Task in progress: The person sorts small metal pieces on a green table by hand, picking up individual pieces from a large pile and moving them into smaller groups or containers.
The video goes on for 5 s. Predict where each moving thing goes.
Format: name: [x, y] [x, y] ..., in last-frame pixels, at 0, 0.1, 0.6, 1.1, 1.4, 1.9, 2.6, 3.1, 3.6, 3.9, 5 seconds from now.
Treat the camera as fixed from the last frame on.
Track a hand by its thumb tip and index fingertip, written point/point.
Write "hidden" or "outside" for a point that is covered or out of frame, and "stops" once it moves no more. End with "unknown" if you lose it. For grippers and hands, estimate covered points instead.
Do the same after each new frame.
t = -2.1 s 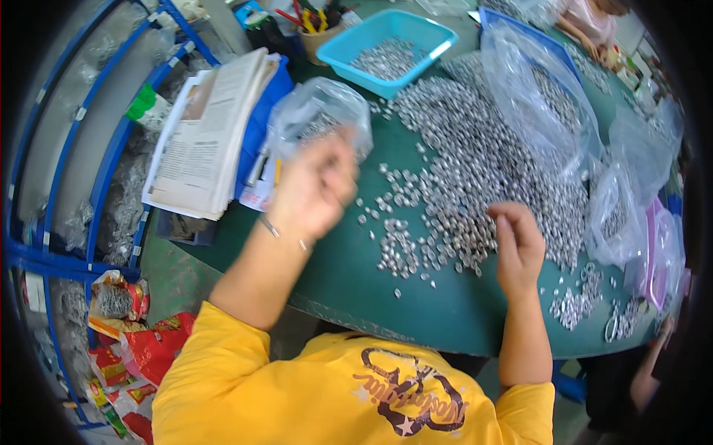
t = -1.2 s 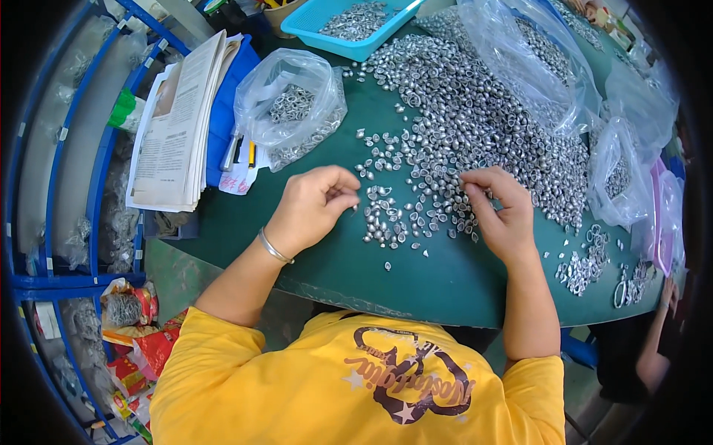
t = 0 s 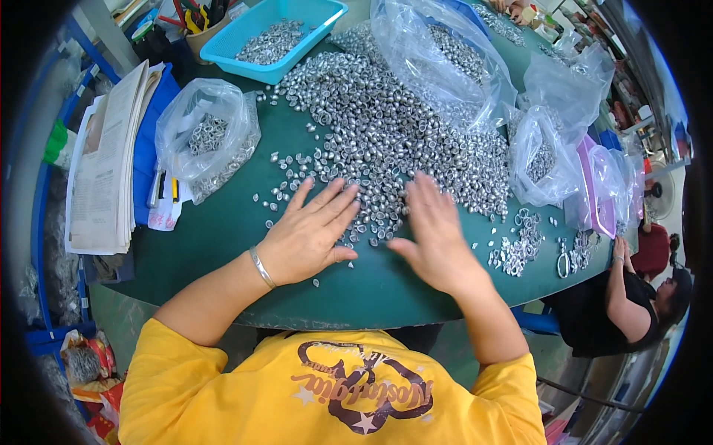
left hand: [348, 254]/[357, 205] [343, 248]/[345, 193] [342, 253]/[344, 198] [339, 217]/[337, 187] [331, 214]/[334, 207] [327, 210]/[337, 201] [306, 197]/[313, 196] [337, 219]/[337, 212] [340, 221]/[344, 216] [349, 210]/[352, 205] [349, 220]/[350, 216]
right hand: [396, 246]/[415, 190] [355, 252]/[371, 189] [367, 160]/[362, 154] [362, 196]/[355, 190] [365, 203]/[366, 194] [374, 222]/[374, 215] [409, 180]/[407, 174] [370, 214]/[371, 204] [369, 202]/[369, 192] [374, 197]/[367, 185] [385, 219]/[385, 215]

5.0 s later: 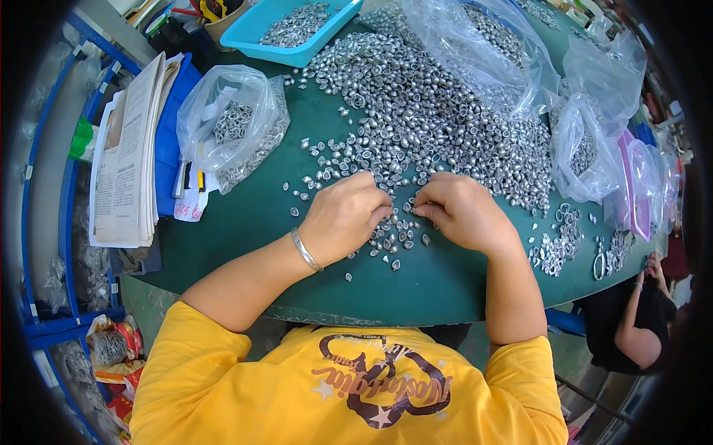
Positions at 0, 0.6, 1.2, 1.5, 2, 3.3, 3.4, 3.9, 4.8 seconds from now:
small silver metal piece: hidden [404, 208] [487, 159] hidden hidden hidden hidden hidden hidden
small silver metal piece: hidden hidden [402, 211] [374, 183] hidden hidden hidden hidden hidden
small silver metal piece: hidden hidden hidden hidden hidden [467, 225] [500, 212] hidden hidden
left hand: [384, 209]/[385, 205] [386, 206]/[387, 201] [393, 215]/[392, 208] [364, 186]/[365, 184] [401, 235]/[409, 226] [431, 251]/[435, 244] [426, 245]/[428, 237] [404, 194]/[403, 189] [433, 211]/[435, 197]
right hand: [422, 209]/[422, 204] [416, 214]/[413, 202] [500, 161]/[483, 154] [452, 210]/[452, 207] [448, 229]/[448, 223] [474, 222]/[466, 217] [505, 211]/[496, 209] [452, 193]/[456, 186] [478, 196]/[470, 186]

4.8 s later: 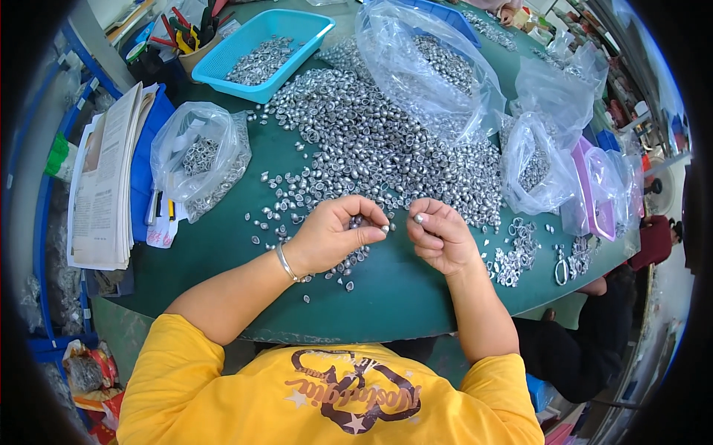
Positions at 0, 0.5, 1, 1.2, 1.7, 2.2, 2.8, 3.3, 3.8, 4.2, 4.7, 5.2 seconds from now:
small silver metal piece: hidden hidden [389, 236] [390, 240] [308, 118] [256, 68] hidden hidden hidden hidden hidden hidden
left hand: [381, 235]/[383, 222] [372, 231]/[377, 224] [381, 240]/[381, 232] [382, 243]/[382, 235] [304, 118]/[300, 131] [250, 70]/[255, 71] [352, 190]/[360, 188] [334, 243]/[334, 235] [335, 247]/[338, 239] [336, 245]/[341, 237] [334, 226]/[341, 228] [336, 235]/[342, 229]
right hand: [424, 218]/[416, 210] [399, 233]/[394, 224] [395, 242]/[399, 232] [397, 242]/[400, 233] [400, 218]/[399, 215] [392, 226]/[392, 218] [395, 221]/[392, 218] [354, 245]/[353, 242] [363, 237]/[363, 228] [368, 236]/[365, 228] [359, 235]/[357, 224] [351, 232]/[352, 228]

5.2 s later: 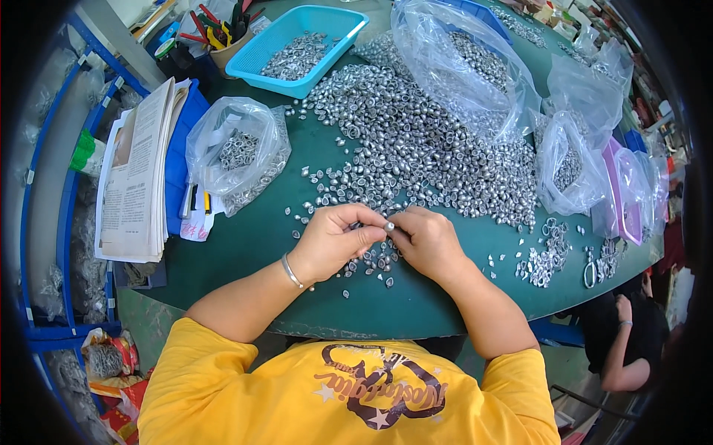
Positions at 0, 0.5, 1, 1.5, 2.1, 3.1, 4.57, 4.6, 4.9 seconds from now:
small silver metal piece: hidden hidden hidden hidden hidden hidden [366, 220] [365, 219] [326, 206]
small silver metal piece: hidden hidden hidden hidden hidden hidden [386, 217] [389, 218] [415, 208]
handful of silver metal pieces: hidden [343, 210] [348, 213] [353, 216] hidden hidden [325, 217] stops
left hand: [378, 231]/[384, 225] [332, 197]/[347, 192] [363, 238]/[362, 234] [368, 217]/[378, 214] [348, 203]/[360, 196] [354, 228]/[353, 222] [358, 227]/[357, 218] [359, 228]/[357, 219] [325, 206]/[329, 206]
right hand: [392, 229]/[393, 224] [386, 230]/[386, 227] [414, 216]/[411, 210] [421, 208]/[410, 201] [436, 200]/[423, 202] [399, 218]/[397, 211] [389, 222]/[388, 214] [391, 223]/[389, 216] [419, 210]/[413, 204]

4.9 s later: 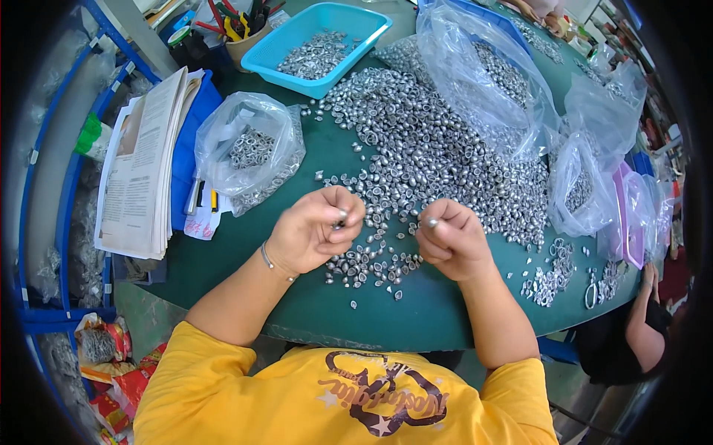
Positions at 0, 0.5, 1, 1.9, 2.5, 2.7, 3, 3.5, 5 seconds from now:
small silver metal piece: hidden hidden hidden [392, 236] [404, 227] [404, 226] [404, 225] hidden hidden
handful of silver metal pieces: [339, 225] hidden hidden [337, 237] hidden hidden hidden [310, 201] [318, 216]
left hand: [341, 214]/[345, 215] [370, 227]/[372, 218] [360, 206]/[371, 204] [360, 215]/[373, 207] [368, 216]/[379, 208] [369, 213]/[378, 213] [365, 209]/[380, 216] [323, 168]/[335, 175] [338, 190]/[347, 186]
right hand: [436, 226]/[431, 219] [393, 217]/[395, 215] [427, 218]/[419, 217] [397, 240]/[394, 229] [405, 235]/[404, 221] [405, 234]/[403, 220] [406, 231]/[404, 218] [391, 220]/[390, 215] [381, 211]/[388, 209]

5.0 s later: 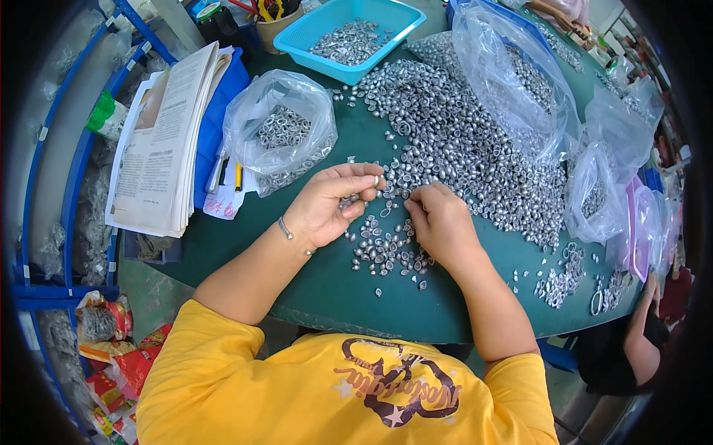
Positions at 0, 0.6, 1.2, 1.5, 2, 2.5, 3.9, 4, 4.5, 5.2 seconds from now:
handful of silver metal pieces: hidden [441, 221] [513, 143] hidden hidden hidden hidden hidden hidden hidden
left hand: [369, 177]/[378, 173] [374, 177]/[384, 177] [413, 182]/[421, 164] [340, 197]/[338, 182] [398, 260]/[400, 250] [412, 261]/[415, 258] [405, 221]/[411, 219] [411, 235]/[411, 231] [420, 278]/[430, 269] [422, 246]/[425, 244]
right hand: [410, 200]/[416, 199] [436, 201]/[424, 200] [516, 121]/[510, 122] [566, 79]/[560, 79] [448, 259]/[443, 250] [457, 266]/[459, 262] [441, 265]/[433, 258] [437, 266]/[430, 260] [477, 261]/[468, 256] [441, 292]/[442, 285]

